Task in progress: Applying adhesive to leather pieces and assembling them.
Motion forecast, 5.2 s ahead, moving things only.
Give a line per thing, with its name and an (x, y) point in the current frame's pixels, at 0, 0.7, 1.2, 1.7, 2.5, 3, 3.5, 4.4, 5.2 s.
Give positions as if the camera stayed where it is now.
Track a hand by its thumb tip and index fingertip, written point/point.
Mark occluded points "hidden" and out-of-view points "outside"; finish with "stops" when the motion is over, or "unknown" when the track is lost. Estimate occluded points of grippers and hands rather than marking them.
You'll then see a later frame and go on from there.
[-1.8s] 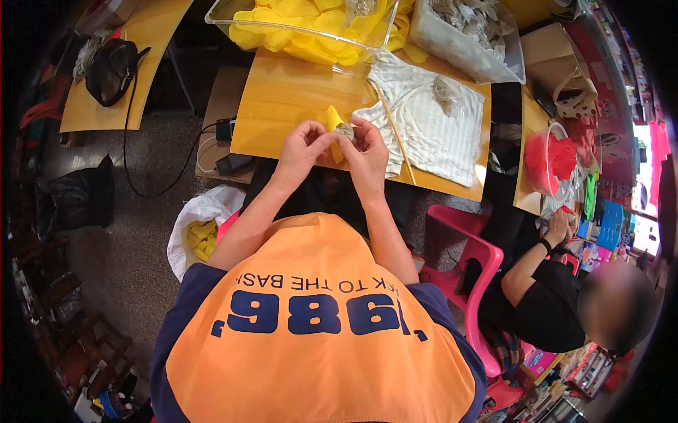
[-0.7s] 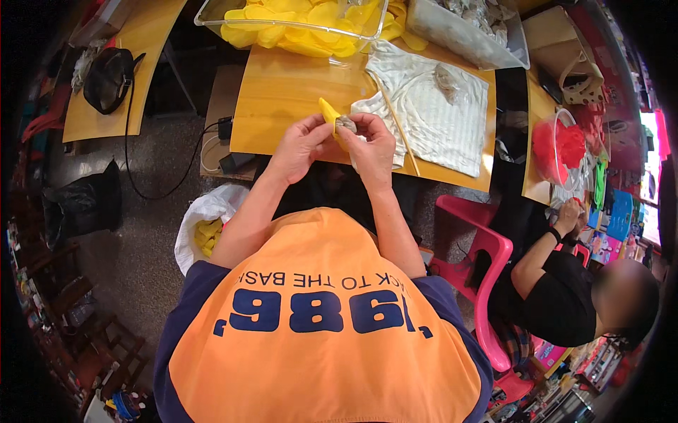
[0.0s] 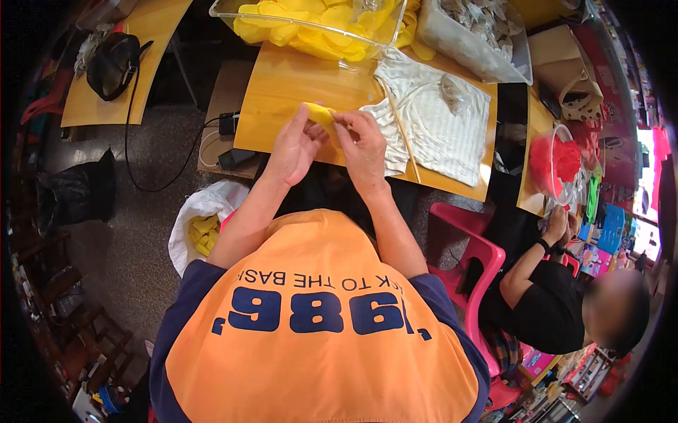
yellow fabric pouch: (322, 116) (320, 100) (321, 110) (321, 110) (328, 116) (312, 158) (313, 155) (326, 153) (326, 130)
small clear filling sachet: hidden hidden hidden (334, 114) (350, 117) (318, 145) (324, 141) hidden (339, 129)
left hand: (301, 106)/(320, 104) (288, 134)/(304, 132) (312, 136)/(323, 137) (300, 128)/(314, 125) (315, 144)/(330, 149) (318, 131)/(339, 149) (321, 124)/(339, 141) (332, 131)/(340, 142) (323, 117)/(333, 120)
right hand: (338, 126)/(340, 116) (339, 111)/(338, 99) (339, 118)/(337, 109) (336, 126)/(348, 95) (350, 125)/(354, 104) (335, 153)/(330, 141) (333, 156)/(329, 146) (341, 162)/(340, 153) (341, 147)/(337, 130)

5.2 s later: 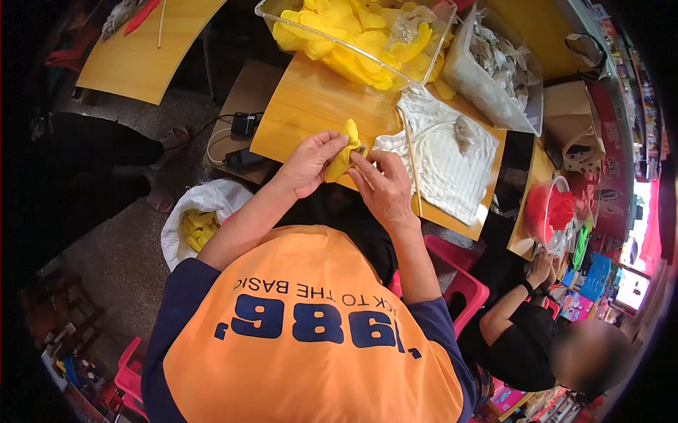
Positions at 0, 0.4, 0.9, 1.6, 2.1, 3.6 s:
yellow fabric pouch: (344, 151) (349, 141) (344, 144) (338, 182) (350, 126) (346, 122)
left hand: (343, 138)/(351, 142) (346, 141)/(349, 136) (347, 149)/(342, 136) (351, 165)/(354, 177) (295, 139)/(310, 139) (296, 141)/(298, 135)
right hand: (356, 170)/(356, 155) (353, 165)/(353, 162) (353, 161)/(355, 162) (363, 181)/(358, 156) (355, 145)/(362, 145) (356, 139)/(358, 129)

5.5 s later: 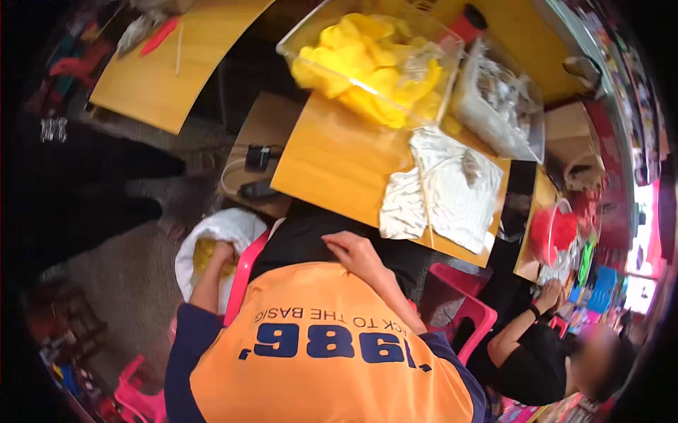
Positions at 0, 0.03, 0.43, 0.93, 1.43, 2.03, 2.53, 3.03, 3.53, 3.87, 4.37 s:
yellow fabric pouch: hidden hidden hidden hidden (403, 126) (398, 212) (406, 195) (391, 180) (387, 194) (380, 195) (373, 189)
left hand: (229, 249)/(226, 246) (226, 253)/(222, 251) (324, 99)/(312, 97) (370, 52)/(376, 45) (430, 107)/(427, 107) (396, 198)/(398, 198) (392, 194)/(388, 193) (388, 202)/(379, 203) (373, 193)/(386, 185) (376, 198)/(387, 188) (371, 193)/(382, 182)
right hand: (328, 246)/(324, 237) (326, 246)/(322, 237) (343, 241)/(338, 233) (348, 246)/(345, 237) (445, 192)/(440, 170) (405, 196)/(409, 185) (411, 199)/(427, 174) (396, 198)/(394, 198) (383, 205)/(386, 199) (369, 209)/(375, 207) (362, 208)/(369, 208)

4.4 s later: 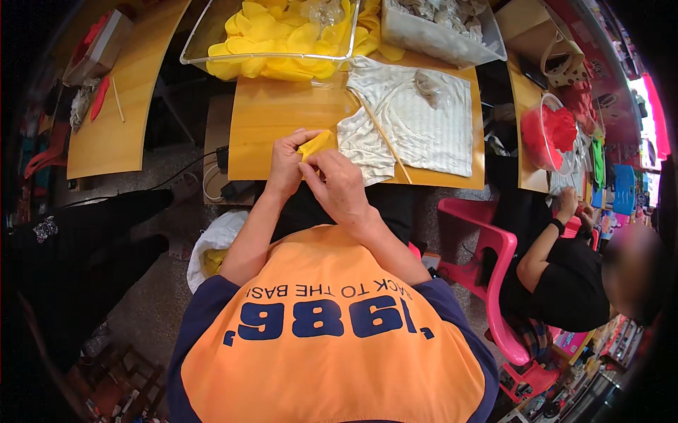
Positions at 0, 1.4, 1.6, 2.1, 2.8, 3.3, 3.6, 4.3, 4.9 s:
yellow fabric pouch: (315, 145) (324, 155) (323, 161) (320, 143) (329, 165) (322, 144) (318, 145) (309, 143) (307, 146)
left hand: (319, 150)/(325, 135) (319, 161)/(321, 156) (319, 160)/(325, 161) (311, 143)/(323, 145) (333, 173)/(340, 170) (325, 153)/(326, 150) (308, 144)/(308, 134) (310, 145)/(305, 137) (310, 147)/(313, 133)
right hand: (306, 167)/(313, 165) (327, 145)/(325, 148) (325, 149)/(321, 152) (328, 149)/(328, 141) (324, 149)/(317, 146) (339, 145)/(337, 145) (334, 147)/(332, 151) (319, 156)/(316, 159) (319, 149)/(322, 139)

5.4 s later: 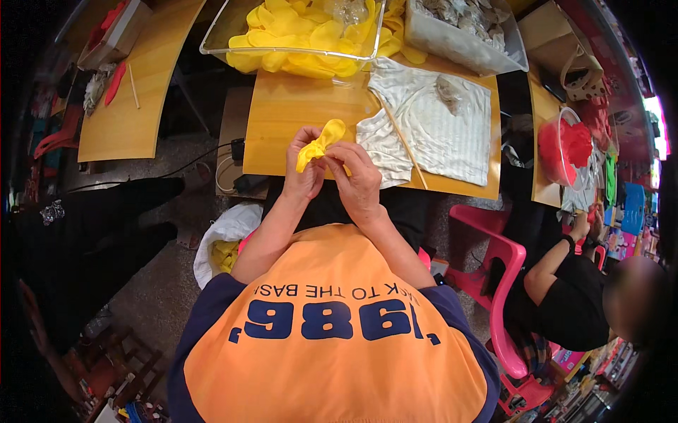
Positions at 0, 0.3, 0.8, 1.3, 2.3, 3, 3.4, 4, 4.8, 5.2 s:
yellow fabric pouch: (320, 145) (318, 150) (333, 148) (332, 157) (326, 142) (333, 128) (323, 121) (342, 117) (310, 134) (316, 123)
wooden stick: (403, 141) (403, 141) (403, 141) (403, 141) (403, 141) (403, 141) (403, 141) (403, 141) (403, 141) (393, 129)
left hand: (323, 141)/(324, 131) (321, 142)/(337, 137) (333, 146)/(330, 135) (345, 172)/(351, 168) (318, 122)/(322, 128) (322, 139)/(317, 145) (312, 131)/(320, 137) (308, 118)/(313, 116) (293, 117)/(302, 113) (296, 113)/(305, 109)
right hand: (328, 160)/(331, 153) (326, 163)/(329, 155) (341, 150)/(343, 145) (340, 148)/(339, 149) (352, 145)/(346, 147) (357, 142)/(355, 143) (346, 144)/(350, 144) (374, 138)/(372, 138) (348, 153)/(345, 158) (408, 148)/(413, 145)

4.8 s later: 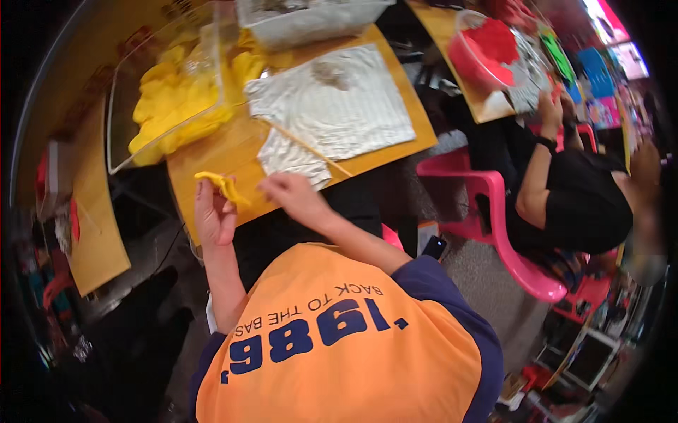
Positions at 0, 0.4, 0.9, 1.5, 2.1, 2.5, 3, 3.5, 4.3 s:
yellow fabric pouch: (224, 187) (222, 176) (212, 178) (237, 176) (232, 175) (243, 178) (236, 157) (238, 167) (237, 168)
wooden stick: (307, 148) (294, 139) (267, 182) (270, 188) (265, 187) (269, 188) (269, 183) stops
left hand: (202, 182)/(208, 174) (202, 178)/(207, 170) (193, 180)/(198, 173) (218, 175)/(230, 170) (212, 174)/(225, 166) (218, 169)/(227, 165) (230, 177)/(228, 167) (226, 182)/(227, 171) (231, 170)/(227, 164)
right hand: (262, 185)/(265, 190) (317, 149)/(319, 143) (298, 190)/(299, 181) (280, 195)/(280, 196) (282, 197)/(278, 200) (284, 195)/(284, 188) (282, 194)/(280, 198) (274, 189)/(270, 192) (280, 189)/(282, 184)

